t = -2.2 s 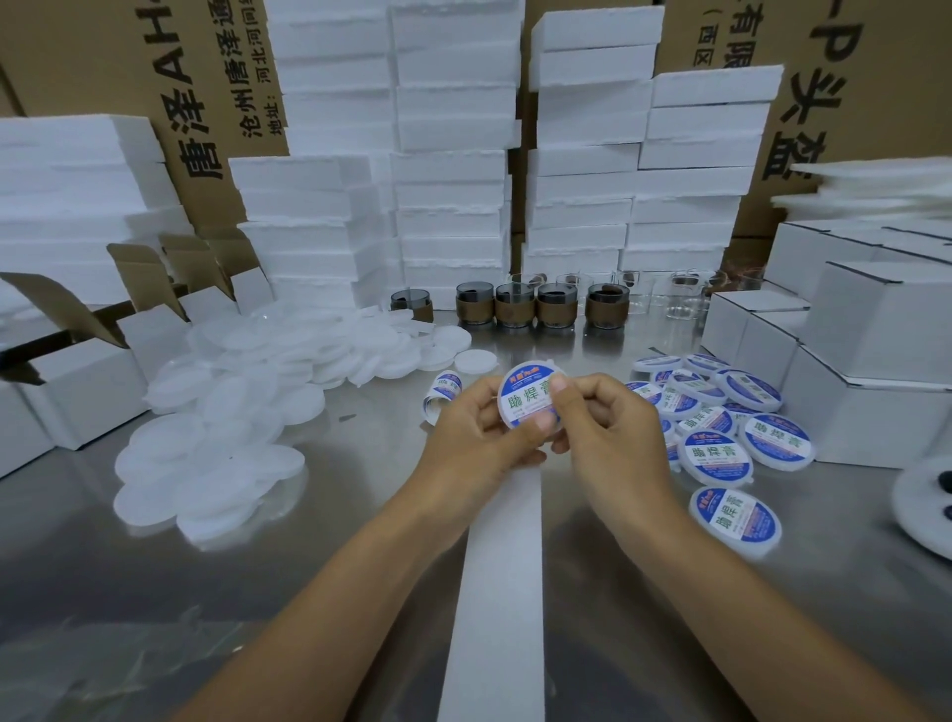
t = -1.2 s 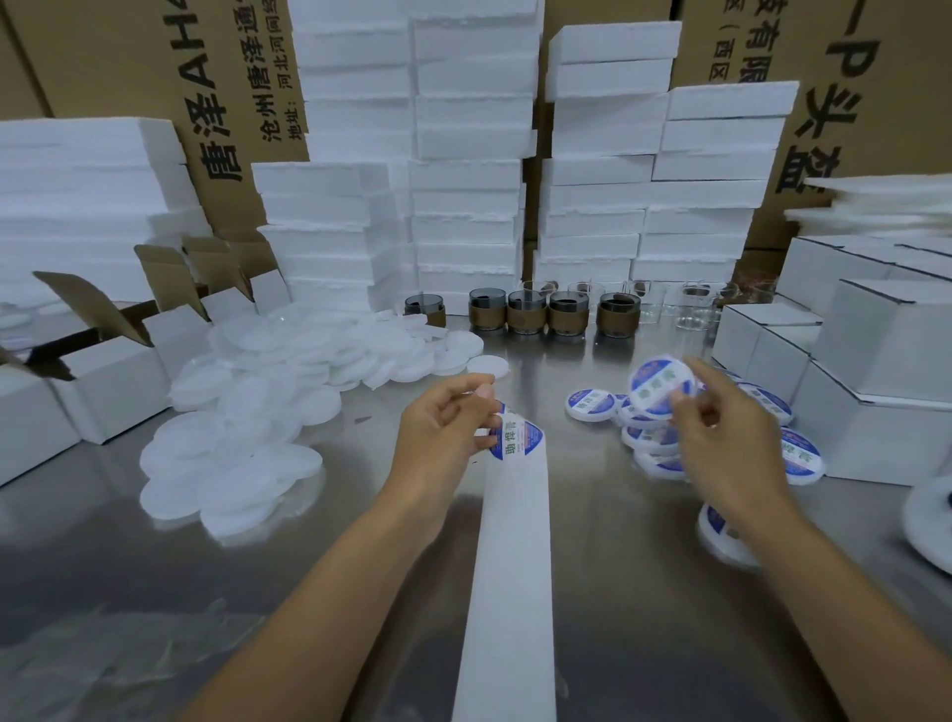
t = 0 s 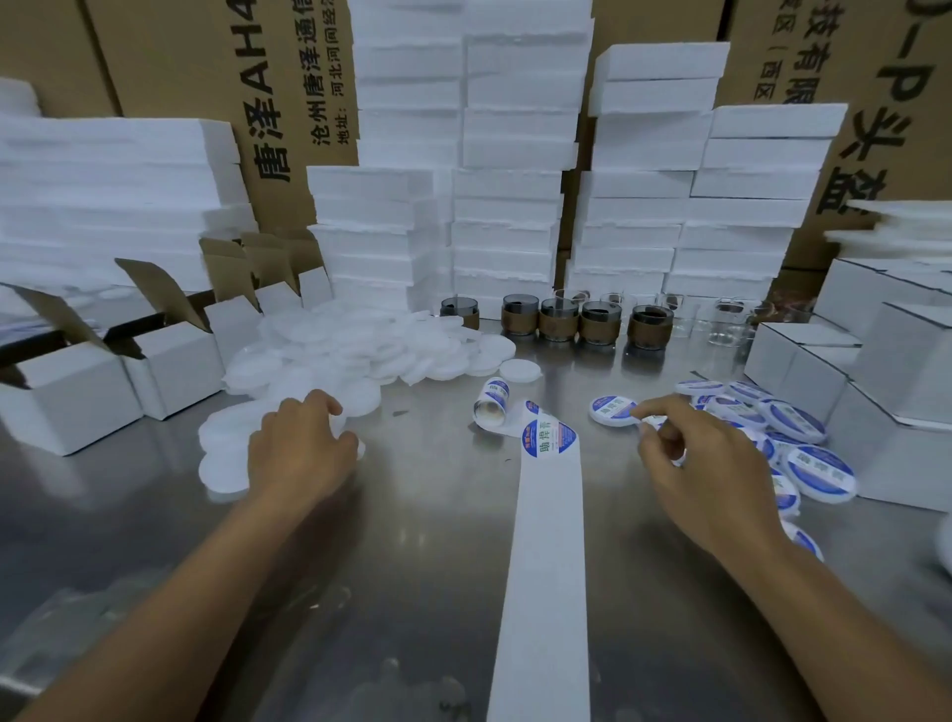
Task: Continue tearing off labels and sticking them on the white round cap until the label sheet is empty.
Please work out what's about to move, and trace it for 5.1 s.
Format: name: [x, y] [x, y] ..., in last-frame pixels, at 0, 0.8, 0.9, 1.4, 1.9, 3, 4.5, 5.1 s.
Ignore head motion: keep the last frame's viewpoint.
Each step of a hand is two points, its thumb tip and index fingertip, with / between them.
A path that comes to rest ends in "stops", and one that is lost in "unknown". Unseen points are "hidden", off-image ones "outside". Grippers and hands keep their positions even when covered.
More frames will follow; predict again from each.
white round cap: [336, 445] [454, 405] [511, 398] [532, 413] [485, 423] [529, 442] [512, 410] [550, 424]
round blue label sticker: [547, 436] [547, 436] [547, 436] [547, 436] [547, 436] [567, 439] [585, 394] [550, 421]
left hand: [350, 428]/[334, 403] [465, 391]/[479, 372] [516, 371]/[525, 354] [543, 392]/[554, 378] [494, 403]/[499, 388] [563, 435]/[575, 421] [482, 351]/[519, 361] [519, 359]/[575, 380]
right hand: [645, 429]/[631, 411] [614, 434]/[598, 415] [583, 431]/[577, 401] [569, 412]/[572, 412] [578, 429]/[588, 402] [575, 428]/[577, 402] [600, 392]/[602, 395] [564, 414]/[570, 416]

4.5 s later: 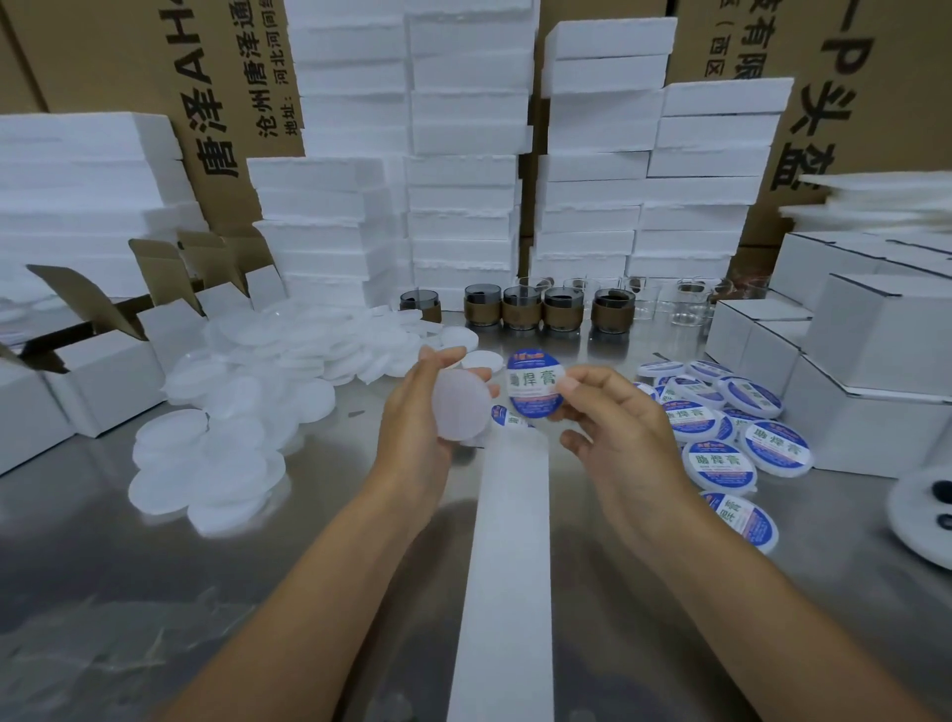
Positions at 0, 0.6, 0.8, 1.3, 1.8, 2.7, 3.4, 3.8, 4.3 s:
white round cap: [460, 403] [497, 416] [502, 417] [506, 418] [509, 421] [514, 426] [531, 403] [534, 400] [524, 391]
round blue label sticker: [533, 383] [500, 413] [502, 415] [506, 417] [509, 421] [514, 426] [531, 403] [534, 400] [524, 391]
left hand: [428, 344]/[468, 352] [465, 350]/[526, 368] [514, 389]/[532, 367] [520, 402]/[532, 368] [524, 404]/[536, 375] [518, 390]/[540, 380] [519, 390]/[541, 391] [547, 419]/[538, 388] [515, 387]/[529, 376]
right hand: [549, 380]/[547, 382] [513, 405]/[519, 407] [516, 405]/[524, 413] [519, 409]/[528, 416] [527, 405]/[530, 418] [527, 392]/[528, 419] [541, 385]/[535, 405] [555, 376]/[546, 394] [522, 403]/[540, 375]

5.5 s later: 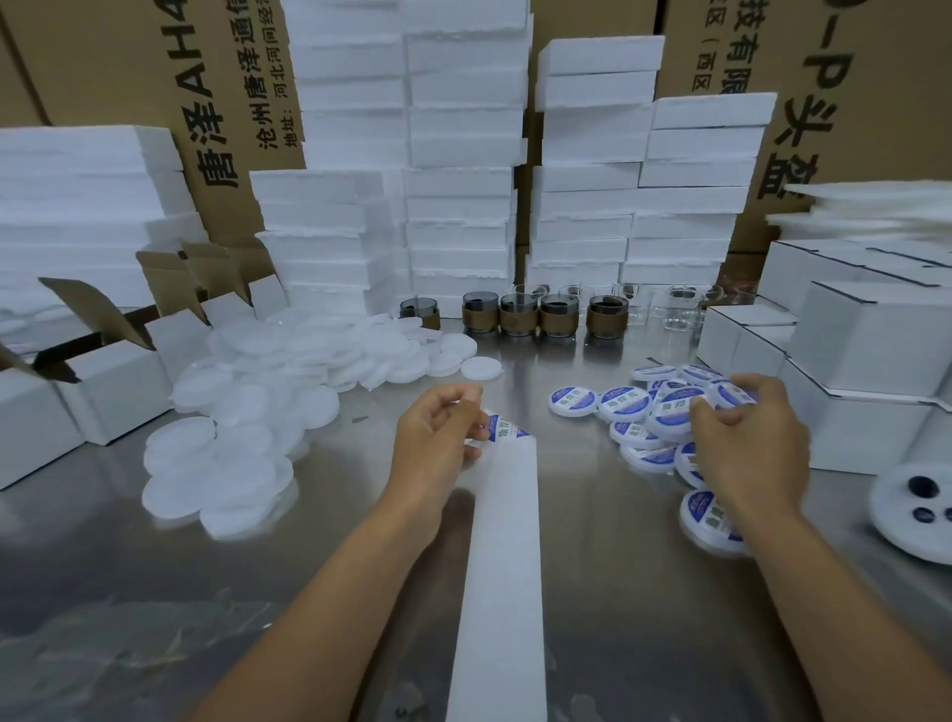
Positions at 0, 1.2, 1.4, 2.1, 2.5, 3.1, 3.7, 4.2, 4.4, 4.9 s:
white round cap: [727, 399] [655, 500] stops
white round cap: [240, 479] [239, 489] [245, 490] [460, 398] [496, 438] [503, 447] [443, 427] [450, 453] [450, 447] [466, 441]
round blue label sticker: [504, 430] [504, 430] [504, 430] [504, 430] [504, 430] [504, 430] [504, 430] [498, 430] [500, 440] [519, 451]
left hand: [475, 392]/[484, 395] [278, 455]/[273, 436] [272, 449]/[278, 435] [456, 402]/[482, 368] [518, 428]/[541, 416] [506, 404]/[542, 417] [454, 396]/[461, 384] [479, 411]/[488, 430] [494, 430]/[484, 413] [514, 440]/[505, 398]
right hand: [703, 395]/[724, 379] [579, 443]/[565, 431] [581, 444]/[566, 433] [544, 442]/[530, 416] [508, 437]/[506, 388] [499, 433]/[513, 419] [536, 423]/[523, 406] [529, 426]/[512, 414] [524, 436]/[514, 434] [526, 438]/[525, 406]

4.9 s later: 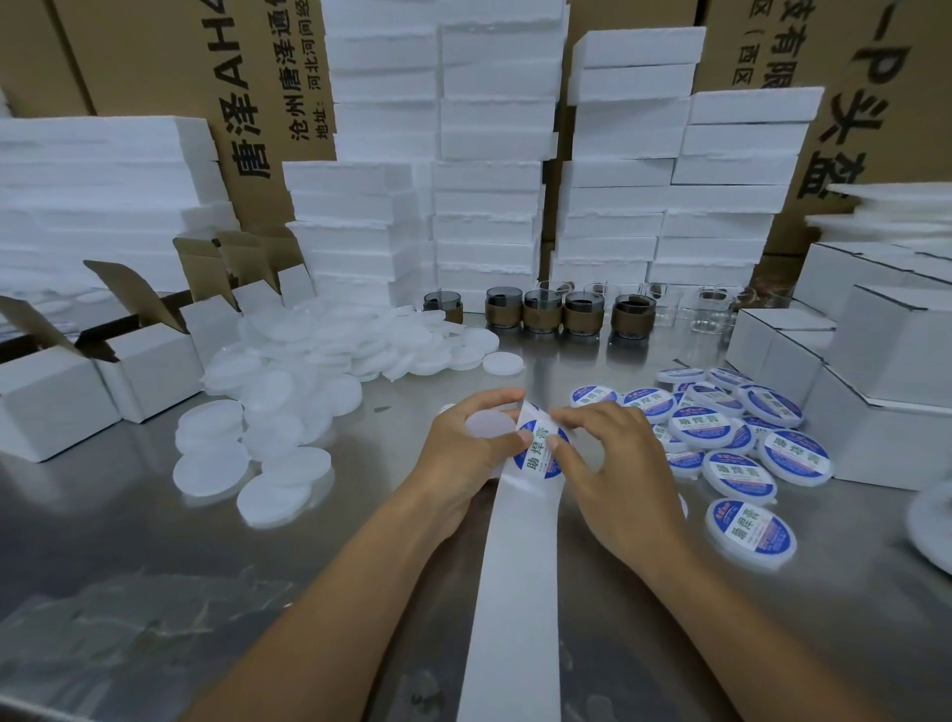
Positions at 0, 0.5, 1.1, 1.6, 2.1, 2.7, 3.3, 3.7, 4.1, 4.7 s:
white round cap: [489, 435] [493, 442] [482, 437] [449, 414] [458, 414] [514, 446] [522, 442] [527, 443] [531, 443] [538, 445]
round blue label sticker: [540, 448] [552, 453] [556, 449] [567, 394] [579, 385] [525, 422] [525, 442] [529, 443] [531, 443] [538, 444]
long white label backing strip: [519, 563] [540, 565] [529, 564] [500, 557] [507, 560] [569, 581] stops
left hand: [536, 437]/[529, 394] [533, 417]/[530, 403] [521, 411]/[510, 401] [449, 346]/[458, 366] [457, 348]/[477, 371] [496, 370]/[556, 409] [489, 374]/[556, 406] [491, 374]/[556, 408] [495, 375]/[557, 409] [525, 378]/[572, 410]
right hand: [548, 435]/[549, 403] [555, 439]/[555, 419] [575, 422]/[571, 434] [584, 401]/[591, 401] [600, 397]/[604, 389] [543, 419]/[533, 417] [521, 436]/[530, 432] [527, 431]/[540, 430] [530, 429]/[542, 431] [534, 427]/[552, 427]

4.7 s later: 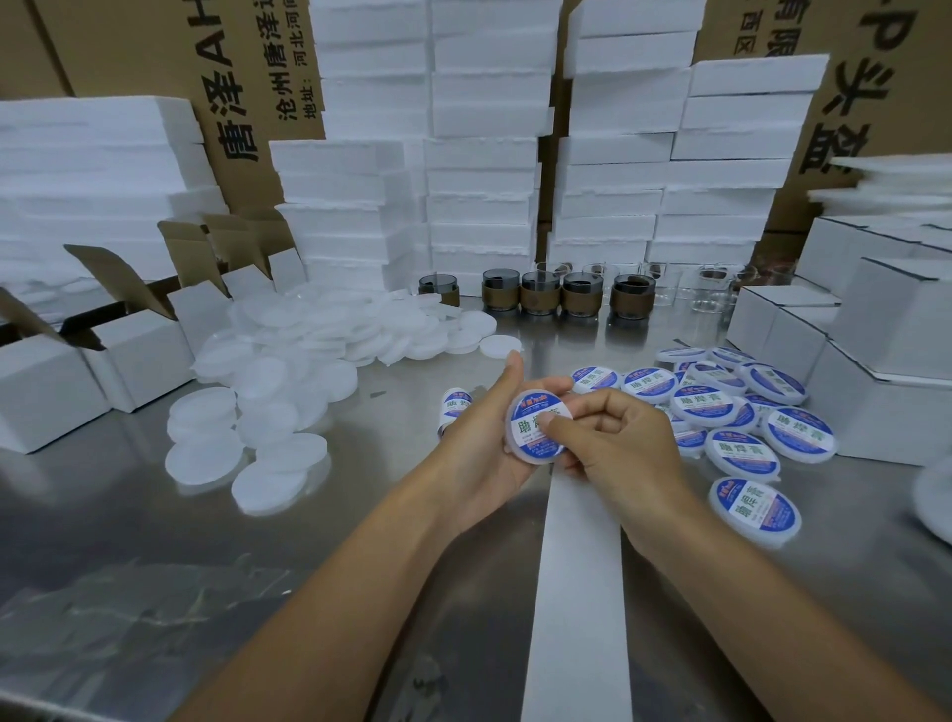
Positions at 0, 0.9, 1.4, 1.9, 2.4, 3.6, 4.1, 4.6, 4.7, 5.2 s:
white round cap: [538, 426] [545, 422] [542, 419] [557, 404] [555, 390] [613, 355] [745, 389] [785, 457] [794, 473] [794, 473]
round blue label sticker: [538, 426] [545, 422] [542, 419] [557, 404] [555, 389] [613, 353] [745, 386] [785, 454] [794, 470] [794, 470]
long white label backing strip: [580, 566] [580, 566] [580, 566] [580, 566] [580, 566] [580, 566] [580, 566] [531, 554] [527, 551] [519, 540]
left hand: [523, 358]/[572, 390] [553, 392]/[579, 373] [546, 385]/[578, 367] [555, 387]/[571, 391] [568, 410]/[562, 381] [498, 363]/[513, 359] [432, 363]/[441, 366] [451, 405]/[418, 390] [461, 408]/[431, 391] [490, 389]/[479, 387]
right hand: [534, 408]/[552, 408] [559, 387]/[573, 402] [553, 389]/[587, 398] [569, 371]/[559, 385] [576, 368]/[577, 373] [635, 355]/[632, 347] [740, 382]/[760, 372] [689, 385]/[699, 345] [641, 392]/[639, 354] [505, 418]/[494, 388]

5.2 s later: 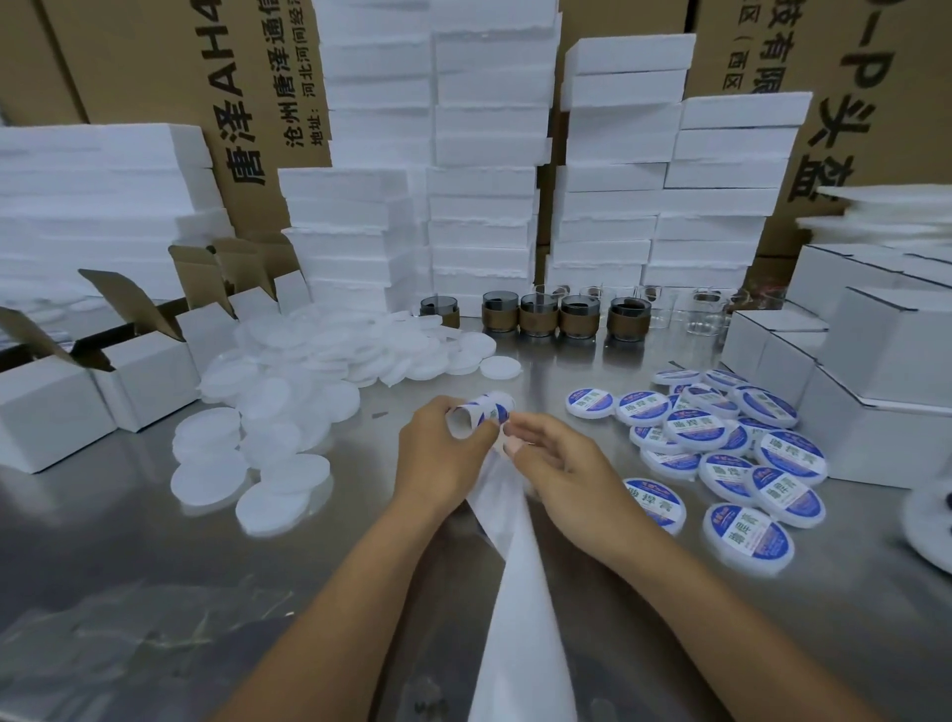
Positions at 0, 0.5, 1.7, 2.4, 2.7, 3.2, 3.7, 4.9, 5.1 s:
white round cap: [295, 473] [295, 473] [295, 473] [295, 473] [295, 473] [300, 465] [306, 456] [469, 431] [469, 439]
long white label backing strip: [519, 563] [541, 558] [526, 533] [558, 544] [554, 551] [554, 551] [554, 551] [548, 551] [571, 548]
left hand: [490, 411]/[479, 409] [535, 418]/[548, 383] [561, 458]/[560, 469] [527, 439]/[506, 421] [481, 427]/[485, 421] [325, 448]/[331, 433] [331, 423]/[342, 409] [471, 396]/[483, 390] [474, 404]/[479, 396]
right hand: [505, 441]/[495, 411] [536, 392]/[520, 401] [548, 411]/[540, 374] [564, 416]/[551, 398] [581, 438]/[555, 427] [576, 439]/[558, 426] [573, 439]/[556, 423] [530, 450]/[500, 442] [545, 430]/[527, 434]

